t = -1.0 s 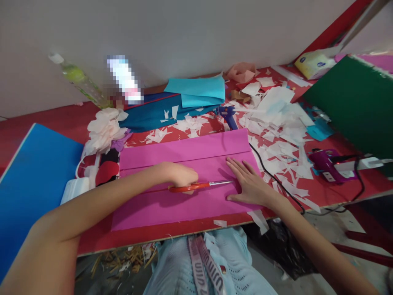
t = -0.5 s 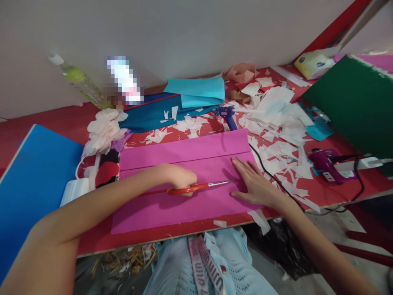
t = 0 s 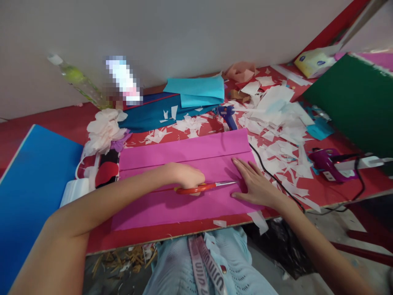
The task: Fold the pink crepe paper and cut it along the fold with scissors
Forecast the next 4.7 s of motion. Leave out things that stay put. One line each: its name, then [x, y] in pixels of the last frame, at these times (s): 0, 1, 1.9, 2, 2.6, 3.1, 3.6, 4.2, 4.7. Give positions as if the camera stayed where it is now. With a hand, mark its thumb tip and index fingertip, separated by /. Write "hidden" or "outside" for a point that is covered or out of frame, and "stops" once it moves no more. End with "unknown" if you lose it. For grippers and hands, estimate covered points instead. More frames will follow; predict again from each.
scissors with red and yellow handles: [206, 187] [206, 187] [211, 186] [209, 187] [201, 189] [207, 187] [216, 185] [217, 183] [218, 188]
left hand: [198, 194]/[190, 193] [195, 195]/[189, 196] [203, 193]/[195, 194] [201, 194]/[194, 194] [190, 196]/[186, 196] [196, 194]/[190, 195] [203, 191]/[198, 193] [206, 190]/[199, 191] [208, 195]/[200, 196]
right hand: [232, 192]/[234, 160] [235, 191]/[240, 159] [234, 191]/[239, 159] [234, 191]/[238, 160] [231, 192]/[236, 160] [239, 186]/[243, 157] stops

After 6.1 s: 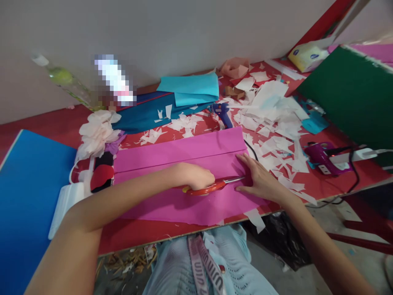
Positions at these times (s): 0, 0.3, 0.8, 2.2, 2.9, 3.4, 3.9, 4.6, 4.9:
scissors with red and yellow handles: [216, 185] [219, 185] [221, 186] [223, 185] [227, 185] [227, 184] [190, 160] [154, 137] [150, 141]
long pink crepe paper strip: [187, 207] [187, 208] [187, 208] [189, 209] [189, 209] [189, 209] [186, 208] [188, 203] [191, 191]
left hand: [201, 193]/[199, 194] [203, 192]/[201, 194] [207, 195]/[205, 195] [205, 190]/[207, 193] [211, 193]/[210, 196] [217, 188]/[211, 190] unknown
right hand: [235, 186]/[239, 154] [235, 186]/[240, 154] [235, 186]/[240, 154] [236, 188]/[242, 153] [244, 184]/[249, 154] [244, 184]/[250, 154] [238, 186]/[232, 173] [211, 188]/[211, 191] [215, 178]/[217, 178]

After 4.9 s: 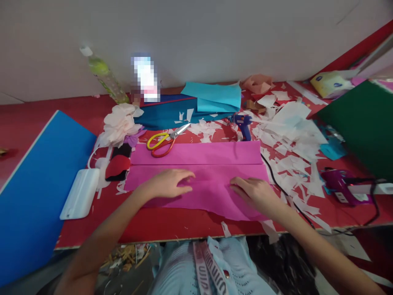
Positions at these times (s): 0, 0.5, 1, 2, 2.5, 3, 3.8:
long pink crepe paper strip: [208, 195] [221, 187] [215, 178] [214, 167] [214, 166] stops
red petal-shaped template: [117, 166] [117, 166] [117, 166] [119, 162] [116, 165] [106, 155] [171, 166]
left hand: [190, 185]/[193, 177] [177, 182]/[178, 180] [158, 175]/[164, 170] [119, 168]/[124, 157] [114, 167]/[116, 168] [90, 147]/[90, 150] [171, 167]/[172, 159]
right hand: [232, 186]/[233, 186] [234, 170]/[233, 169] [239, 160]/[238, 161] [208, 170]/[202, 167] [201, 175]/[194, 170] stops

